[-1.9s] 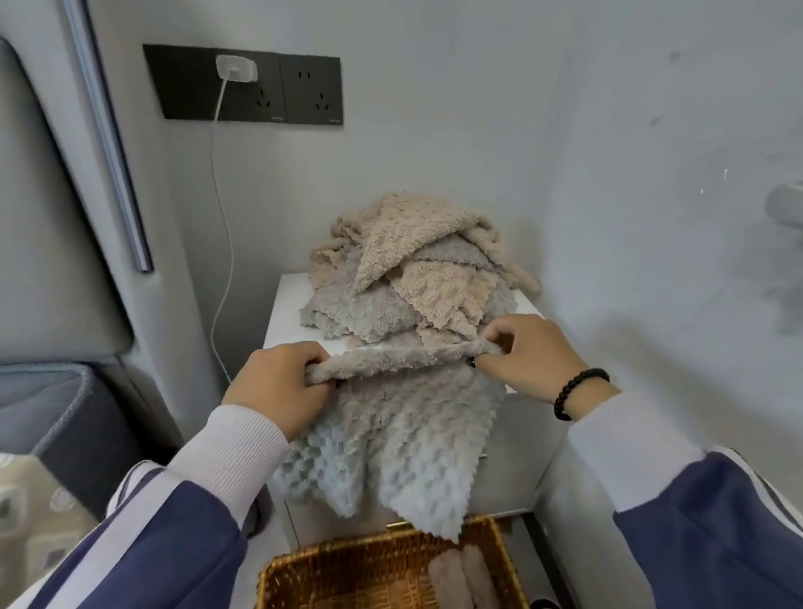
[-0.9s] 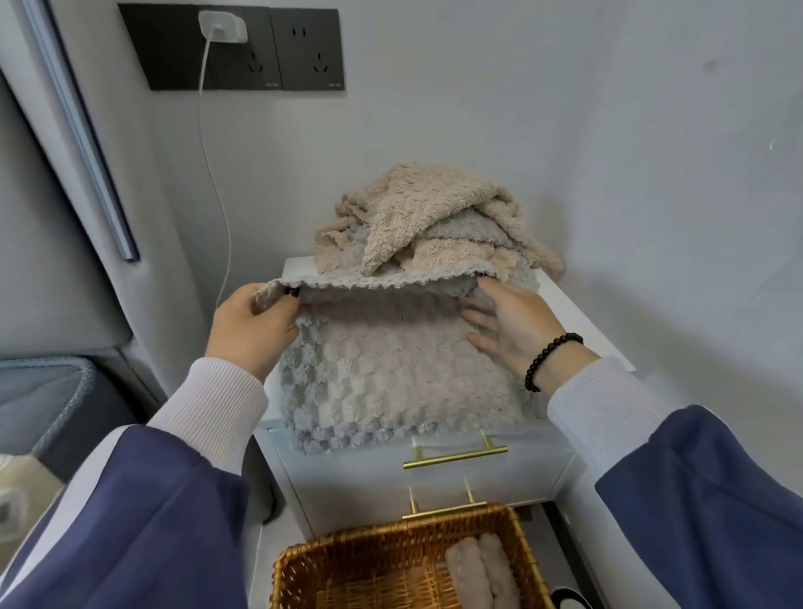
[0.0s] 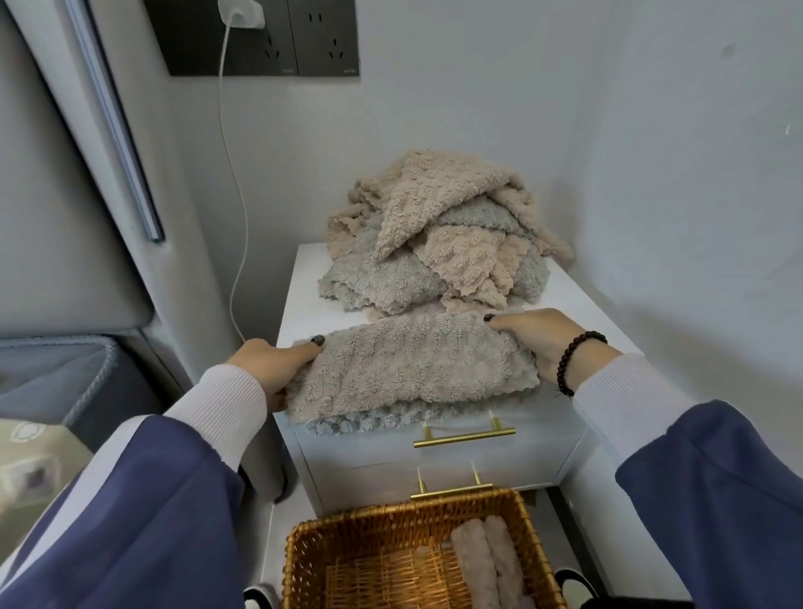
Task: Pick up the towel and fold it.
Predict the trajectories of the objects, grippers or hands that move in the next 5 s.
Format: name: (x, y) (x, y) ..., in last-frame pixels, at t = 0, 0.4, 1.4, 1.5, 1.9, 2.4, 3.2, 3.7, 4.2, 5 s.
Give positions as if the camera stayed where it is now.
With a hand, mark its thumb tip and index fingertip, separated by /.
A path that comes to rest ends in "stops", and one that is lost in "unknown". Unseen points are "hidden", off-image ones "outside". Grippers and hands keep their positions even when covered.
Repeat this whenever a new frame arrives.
gray textured towel: (408, 368) (423, 330) (423, 347) (423, 347) (422, 350) (414, 348) (415, 351) (433, 375) (451, 404) (511, 392)
left hand: (326, 346)/(304, 368) (330, 320)/(323, 273) (339, 341)/(330, 315) (337, 343)/(331, 314) (340, 346)/(329, 311) (340, 310)/(328, 289) (343, 309)/(337, 328) (359, 359)/(325, 375) (355, 396)/(332, 384) (392, 337)/(399, 360)
right hand: (473, 321)/(491, 323) (498, 320)/(487, 298) (521, 332)/(528, 319) (522, 330)/(527, 325) (520, 333)/(526, 322) (486, 309)/(471, 280) (480, 327)/(476, 302) (508, 371)/(533, 357) (545, 347)/(549, 360) (623, 342)/(641, 360)

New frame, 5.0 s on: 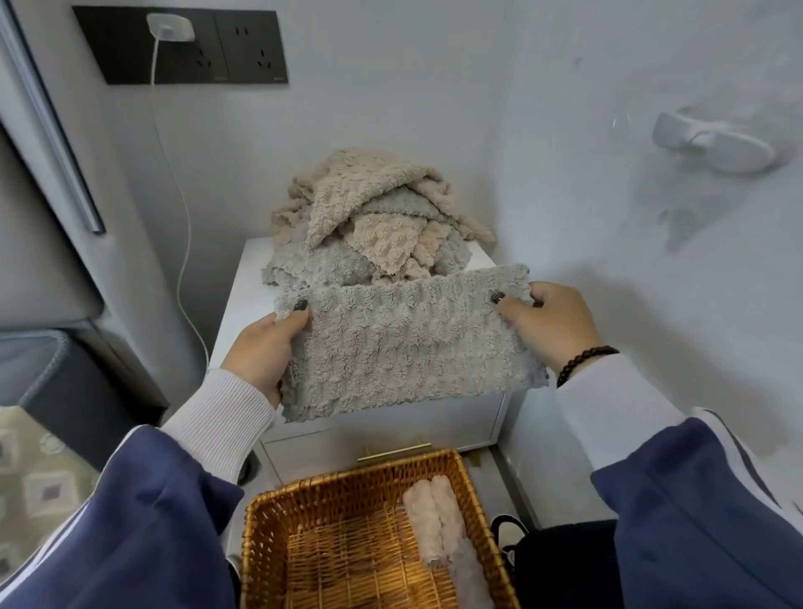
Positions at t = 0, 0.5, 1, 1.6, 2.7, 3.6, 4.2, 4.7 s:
gray textured towel: (408, 343) (361, 355) (340, 356) (327, 355) (366, 361) (394, 359) (389, 399) (398, 453)
left hand: (307, 303)/(314, 323) (325, 317)/(346, 318) (311, 306)/(343, 326) (274, 315)/(300, 305) (316, 333)/(336, 324) (341, 378)/(362, 330) (339, 361)/(341, 384) (381, 476)/(382, 397)
right hand: (496, 298)/(510, 312) (403, 314)/(423, 343) (353, 351)/(315, 322) (331, 323)/(351, 324) (443, 321)/(437, 322) (431, 364)/(408, 343) (442, 333)/(425, 368) (426, 479)/(409, 409)

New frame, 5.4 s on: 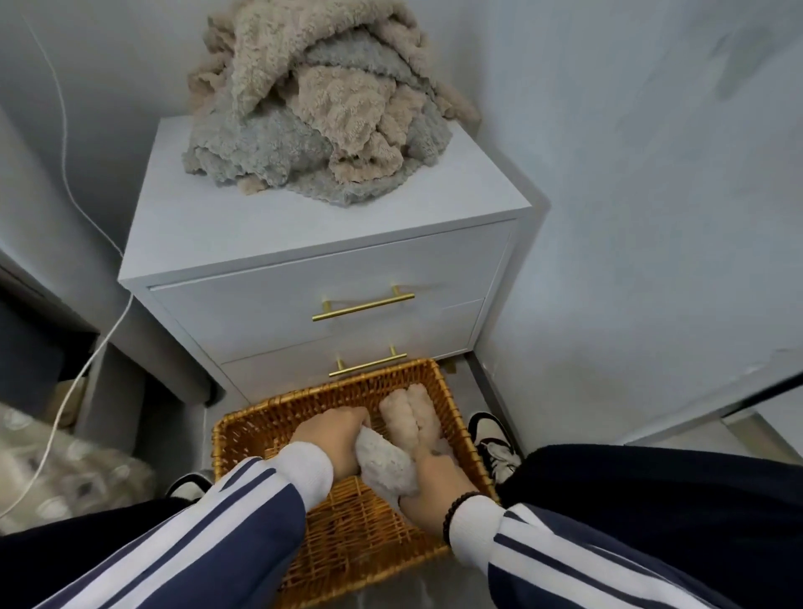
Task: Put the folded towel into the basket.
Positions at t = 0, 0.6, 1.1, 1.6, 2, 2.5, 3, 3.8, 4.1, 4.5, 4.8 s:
gray textured towel: (385, 467) (402, 483) (414, 486) (430, 487) (423, 473) (414, 463) (426, 464) (427, 497) stops
left hand: (360, 455)/(368, 435) (380, 470)/(374, 449) (403, 480)/(393, 474) (422, 478)/(425, 463) (418, 443)/(416, 455) (423, 429)/(412, 431) (415, 437)/(397, 414) (413, 410)/(403, 418) (407, 402)/(402, 406) (398, 390)/(389, 384) (352, 359)/(345, 346)
right hand: (403, 493)/(409, 452) (403, 506)/(423, 495) (420, 511)/(438, 491) (444, 500)/(448, 489) (424, 544)/(419, 522) (406, 504)/(396, 486) (417, 507)/(410, 483) (436, 457)/(416, 455) (448, 433)/(430, 435) (454, 385)/(435, 389) (417, 294)/(399, 299)

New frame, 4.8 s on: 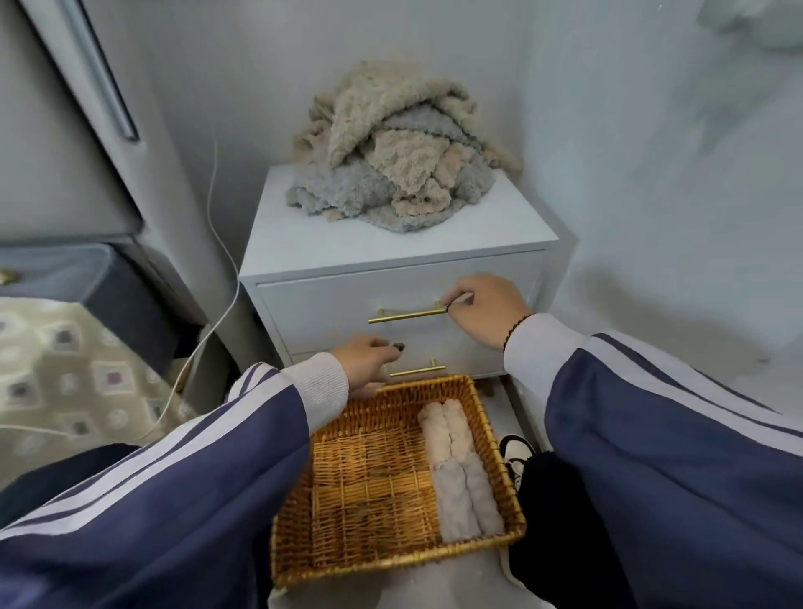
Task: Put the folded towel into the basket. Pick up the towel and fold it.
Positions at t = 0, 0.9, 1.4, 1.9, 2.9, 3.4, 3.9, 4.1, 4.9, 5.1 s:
beige textured towel: (376, 100) (376, 100) (376, 100) (374, 98) (384, 210) (392, 268) (389, 249) (381, 258) (371, 258) (373, 261)
left hand: (398, 351)/(392, 343) (338, 181)/(347, 167) (316, 173)/(323, 158) (320, 170)/(329, 154) (367, 208)/(369, 186) (361, 195)/(373, 193) (301, 217)/(316, 238) (294, 184)/(328, 192) (293, 207)/(289, 224) (296, 201)/(285, 226)
right hand: (453, 301)/(438, 305) (413, 220)/(400, 217) (365, 136)/(366, 104) (359, 118)/(368, 112) (439, 186)/(415, 155) (405, 220)/(422, 246) (472, 167)/(465, 190) (464, 165)/(463, 187) (454, 181)/(440, 179) (450, 182)/(440, 179)

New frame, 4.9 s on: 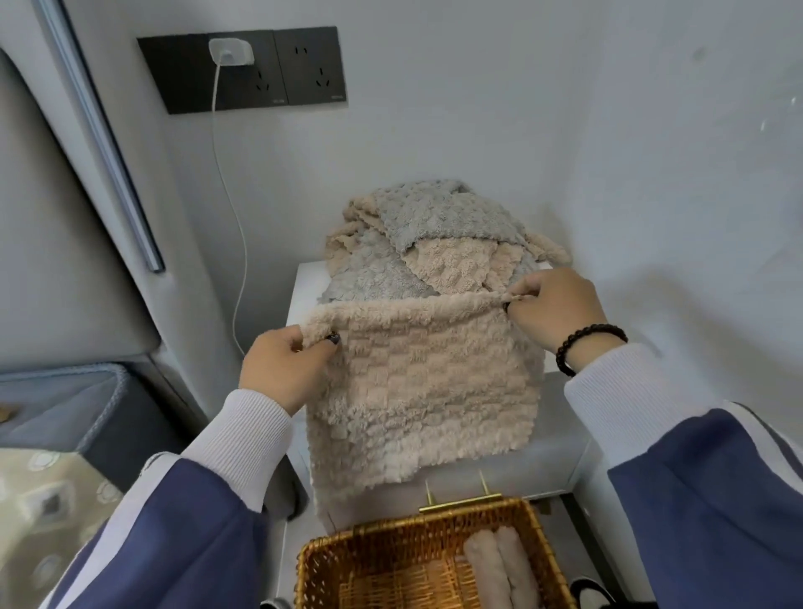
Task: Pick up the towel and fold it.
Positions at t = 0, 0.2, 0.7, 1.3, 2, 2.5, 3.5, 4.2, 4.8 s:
beige textured towel: (420, 383) (421, 384) (411, 349) (408, 383) (407, 376) (403, 366) (412, 377) (414, 360) (411, 366)
left hand: (334, 336)/(329, 356) (336, 328)/(323, 357) (313, 323)/(322, 298) (320, 384)/(317, 350) (322, 349)/(309, 317) (311, 359)/(320, 328) (332, 394)/(328, 331) (340, 371)/(299, 322) (316, 366)/(297, 322)
right hand: (519, 299)/(501, 294) (511, 297)/(498, 292) (481, 270)/(483, 266) (497, 348)/(492, 342) (472, 319)/(482, 326) (482, 335)/(481, 305) (495, 367)/(504, 310) (489, 315)/(497, 325) (506, 345)/(513, 330)

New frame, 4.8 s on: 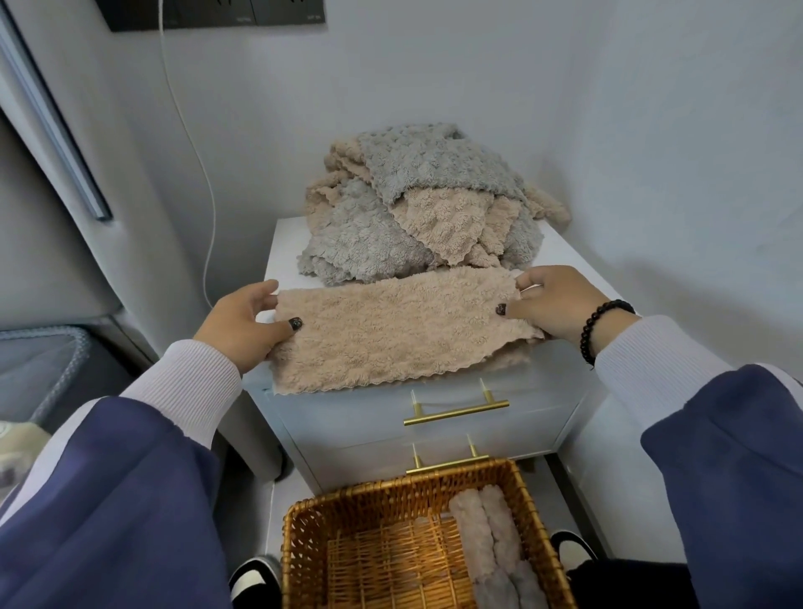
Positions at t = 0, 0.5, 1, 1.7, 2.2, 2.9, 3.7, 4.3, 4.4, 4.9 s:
beige textured towel: (399, 329) (405, 330) (404, 330) (396, 332) (394, 335) (413, 333) (466, 368) (467, 337) (463, 329) (461, 334)
left hand: (295, 329)/(274, 282) (310, 329)/(302, 282) (303, 342)/(296, 291) (356, 321)/(342, 289) (321, 308)/(304, 305) (305, 345)/(294, 322) (315, 294)/(331, 291) (308, 271)/(327, 295) (310, 264)/(324, 280) (319, 272)/(315, 275)
right hand: (501, 307)/(508, 291) (510, 303)/(515, 288) (518, 312)/(517, 296) (397, 321)/(387, 290) (453, 297)/(463, 269) (502, 306)/(511, 298) (614, 301)/(553, 319) (580, 324)/(581, 290) (575, 312)/(596, 284) (581, 286)/(605, 266)

